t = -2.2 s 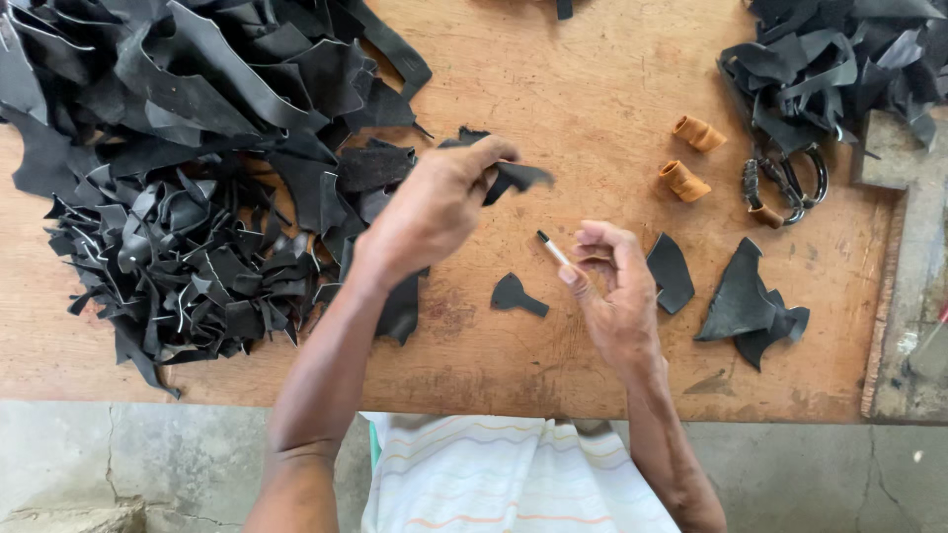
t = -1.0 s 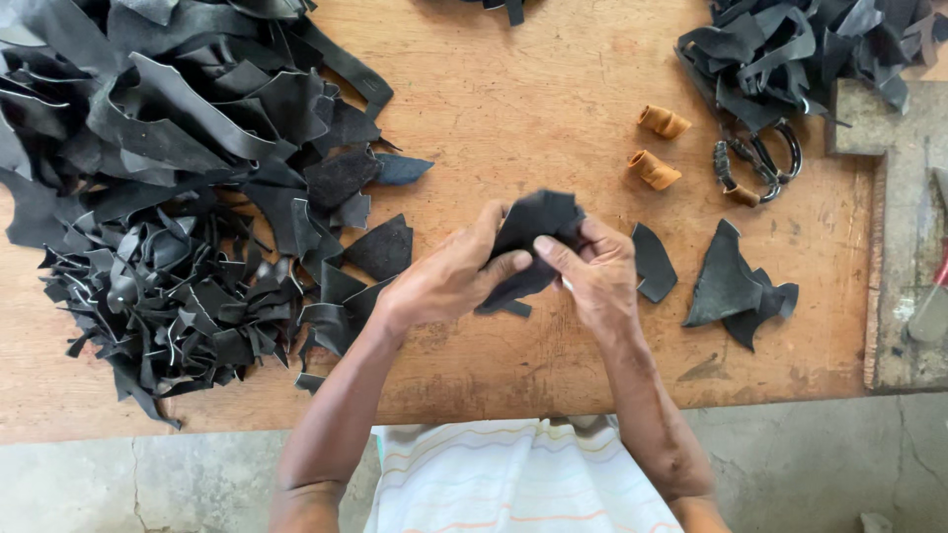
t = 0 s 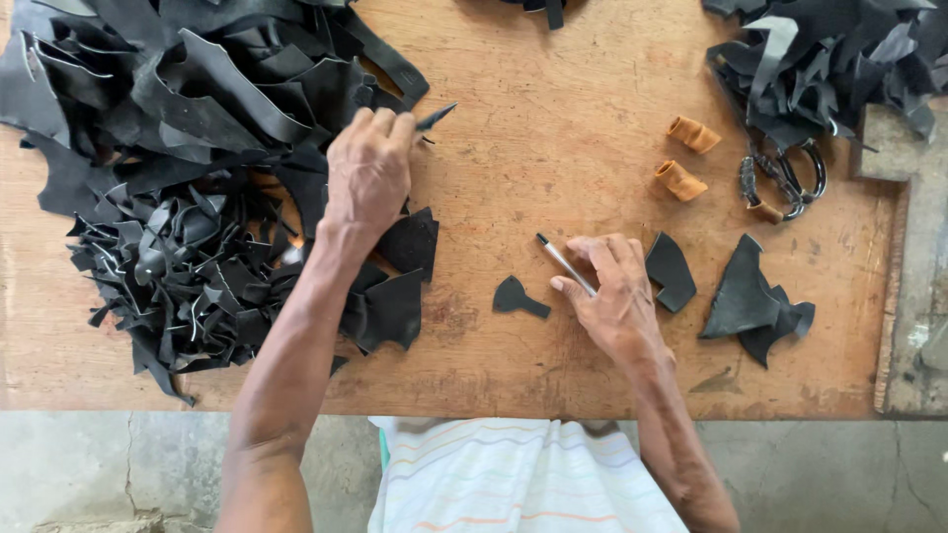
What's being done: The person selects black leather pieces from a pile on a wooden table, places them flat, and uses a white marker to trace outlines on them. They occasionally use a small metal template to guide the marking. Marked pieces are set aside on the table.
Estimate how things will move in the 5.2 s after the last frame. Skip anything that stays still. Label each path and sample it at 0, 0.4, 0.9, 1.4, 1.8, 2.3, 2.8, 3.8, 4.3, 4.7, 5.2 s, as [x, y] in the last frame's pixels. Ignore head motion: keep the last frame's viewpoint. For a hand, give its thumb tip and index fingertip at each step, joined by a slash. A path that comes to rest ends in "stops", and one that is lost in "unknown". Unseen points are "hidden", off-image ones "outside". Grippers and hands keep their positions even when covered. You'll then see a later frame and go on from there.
pointed blue-black leather scrap: [431, 118] [507, 157] [477, 192] [557, 242] [690, 178] hidden hidden hidden hidden hidden hidden
jagged dark suede scrap: [446, 208] [502, 239] [547, 235] [530, 247] [516, 231] [513, 220] [511, 229] [512, 275] [529, 279] [526, 285] [741, 125]
left hand: [423, 122]/[415, 115] [507, 161]/[506, 154] [479, 183]/[479, 166] [534, 236]/[539, 226] [518, 271]/[510, 197] [515, 255]/[502, 214] [513, 247]/[496, 240] [513, 267]/[510, 250] [511, 279]/[502, 222] [516, 279]/[512, 245] [400, 238]/[384, 194]
right hand: [554, 285]/[573, 243] [551, 263]/[560, 218] [561, 241]/[555, 213] [542, 263]/[542, 256] [683, 224]/[672, 195] [668, 143]/[663, 107] [656, 136]/[647, 109] [560, 244]/[545, 227] [534, 267]/[537, 239] [542, 267]/[539, 253] [725, 205]/[715, 179]

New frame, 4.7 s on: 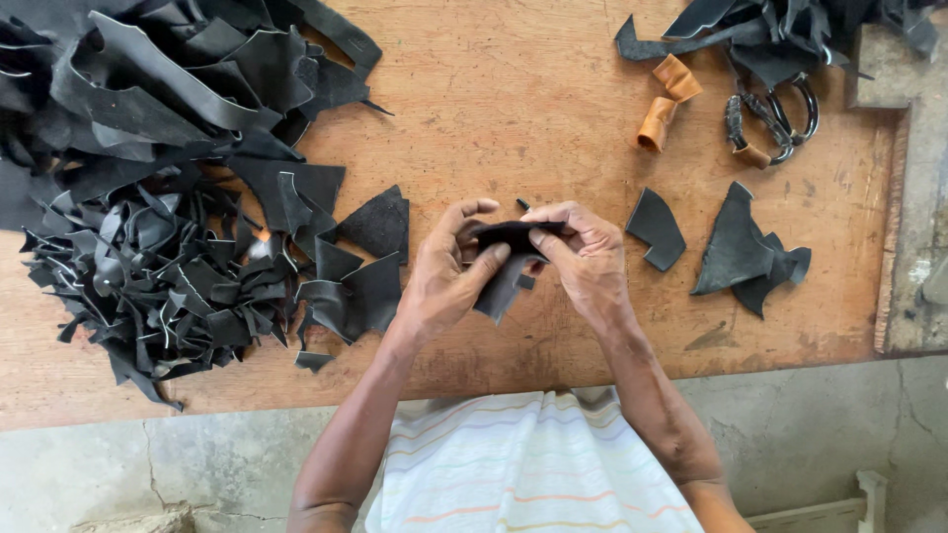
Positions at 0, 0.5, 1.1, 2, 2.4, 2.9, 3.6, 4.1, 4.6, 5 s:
small paddle-shaped template: [523, 281] [523, 281] [523, 281] [517, 281] [556, 254] [571, 234] [557, 226] [532, 230] [484, 260] [485, 255]
jagged dark suede scrap: [510, 258] [725, 64] hidden hidden hidden hidden hidden hidden hidden hidden
fan-shaped black leather piece: [379, 224] [379, 224] [489, 236] [472, 220] [478, 234] [478, 242] [490, 249] [485, 262] [481, 249] [481, 249]
left hand: [500, 252]/[493, 216] [375, 220]/[351, 175] [453, 249]/[467, 242] [463, 222]/[457, 199] [467, 225]/[462, 212] [451, 227]/[450, 215] [468, 257]/[464, 241] [453, 235]/[462, 209] [483, 316]/[489, 296] [481, 315]/[486, 287]
right hand: [527, 236]/[523, 222] [712, 153]/[701, 125] [508, 240]/[500, 221] [536, 289]/[541, 274] [569, 267]/[575, 257] [588, 244]/[594, 236] [582, 240]/[586, 230] [556, 238]/[556, 227] [508, 255]/[514, 249] [507, 251]/[517, 247]

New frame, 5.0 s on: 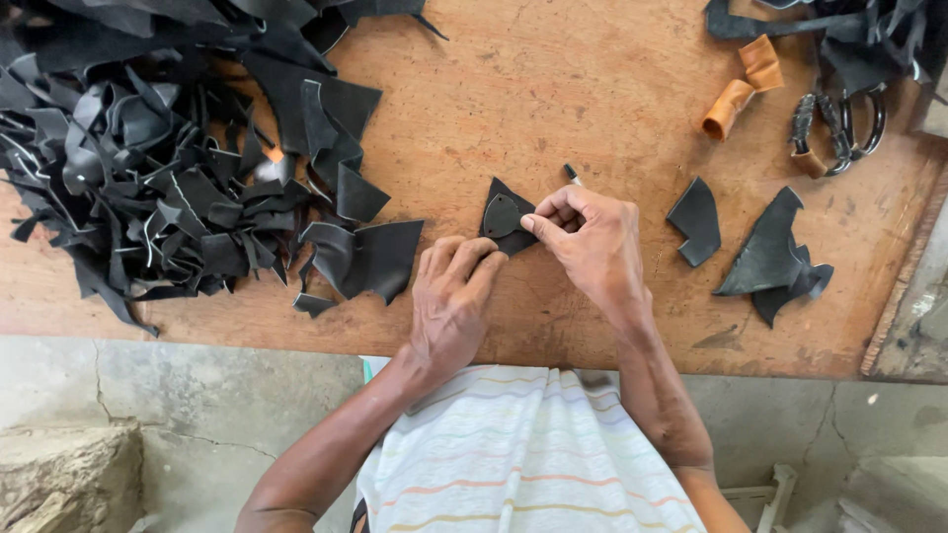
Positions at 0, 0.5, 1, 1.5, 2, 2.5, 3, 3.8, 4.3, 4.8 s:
white marker pen with black ends: [576, 181] [576, 181] [576, 181] [614, 207] [626, 190] [622, 194] [671, 186] [542, 189] [515, 184] [485, 198]
left hand: [489, 279]/[500, 251] [510, 306]/[527, 249] [519, 299]/[529, 239] [519, 298]/[533, 229] [528, 291]/[531, 229] [530, 293]/[529, 233] [530, 290]/[530, 232] [543, 285]/[541, 225] [555, 290]/[552, 226] [559, 310]/[562, 252]
right hand: [527, 217]/[537, 214] [531, 214]/[538, 211] [541, 216]/[551, 208] [616, 235]/[617, 213] [612, 192]/[608, 193] [610, 200]/[600, 205] [646, 189]/[648, 187] [534, 196]/[542, 189] [537, 198]/[538, 190] [521, 226]/[523, 213]

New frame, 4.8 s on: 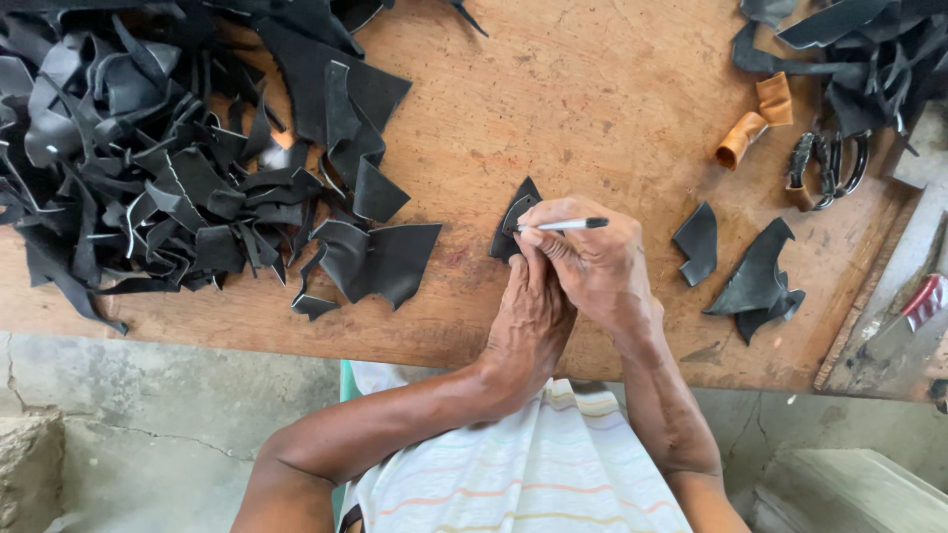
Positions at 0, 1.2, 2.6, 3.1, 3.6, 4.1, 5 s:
white marker pen with black ends: [561, 225] [567, 211] [549, 222] [570, 206] [588, 197] [591, 214] [608, 251]
left hand: [549, 316]/[556, 259] [550, 311]/[556, 253] [548, 315]/[556, 262] [544, 308]/[549, 248] [526, 296]/[543, 241] [518, 290]/[540, 240] [507, 295]/[538, 242]
right hand: [528, 233]/[532, 220] [529, 215]/[533, 203] [522, 229]/[524, 215] [535, 205]/[538, 195] [547, 192]/[550, 186] [549, 211]/[558, 201] [572, 244]/[577, 236]

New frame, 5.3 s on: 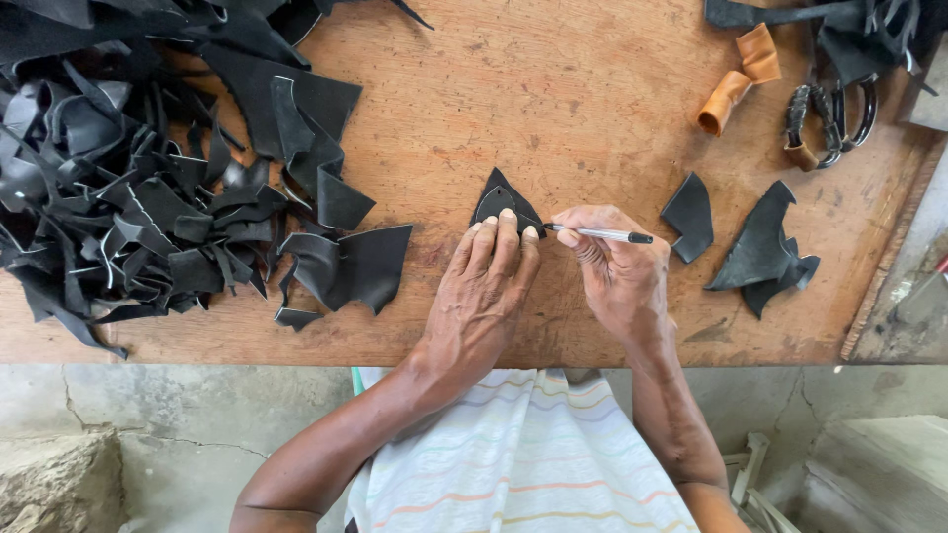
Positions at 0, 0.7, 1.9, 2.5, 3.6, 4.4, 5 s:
white marker pen with black ends: [598, 232] [567, 195] [596, 231] [601, 238] [578, 237] [543, 243] [561, 241]
left hand: [508, 287]/[528, 229] [512, 285]/[531, 227] [498, 278]/[525, 222] [489, 241]/[530, 225] [484, 234]/[517, 220] [499, 230]/[511, 218] [493, 226]/[517, 219]
right hand: [562, 229]/[565, 220] [530, 198]/[537, 188] [556, 224]/[562, 216] [558, 233]/[565, 223] [548, 236]/[553, 228] [504, 237]/[509, 228] [515, 235]/[519, 227]

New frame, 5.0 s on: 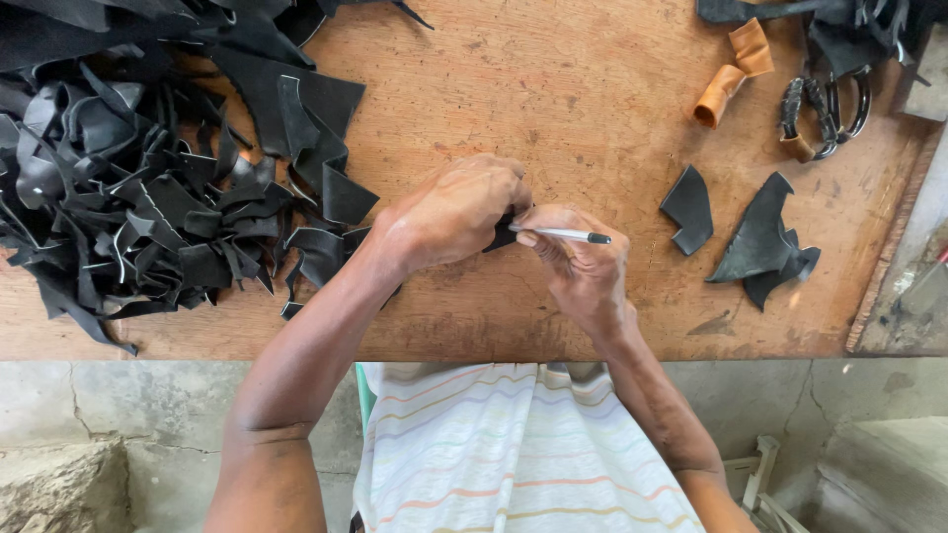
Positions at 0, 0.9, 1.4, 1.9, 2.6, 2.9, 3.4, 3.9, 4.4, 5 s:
white marker pen with black ends: [561, 232] [579, 165] [571, 172] stops
small paddle-shaped template: hidden [500, 256] [484, 247] [482, 255] [496, 213] [494, 227] [490, 230] [502, 232] [530, 223] [525, 226]
fan-shaped black leather piece: [502, 231] [502, 231] [502, 231] [541, 234] [681, 218] [697, 223] [720, 229] stops
curled black leather scrap: [308, 126] [308, 126] [308, 126] [308, 126] [308, 126] [308, 126] [308, 126] [308, 126] [368, 144] [483, 196]
left hand: [495, 224]/[519, 217] [498, 272]/[494, 247] [484, 245]/[459, 200] [484, 241]/[482, 213] [503, 252]/[511, 218] [396, 188]/[383, 156] [310, 131]/[263, 84] [332, 162]/[266, 124] [369, 150]/[341, 107] [445, 233]/[459, 209]
right hand: [517, 232]/[520, 224] [573, 191]/[586, 172] [527, 229]/[549, 190] [505, 241]/[526, 221] [623, 220]/[654, 172] [666, 219]/[682, 180] [487, 252]/[485, 217] [499, 243]/[500, 214] [516, 233]/[530, 209] [529, 270]/[529, 180]

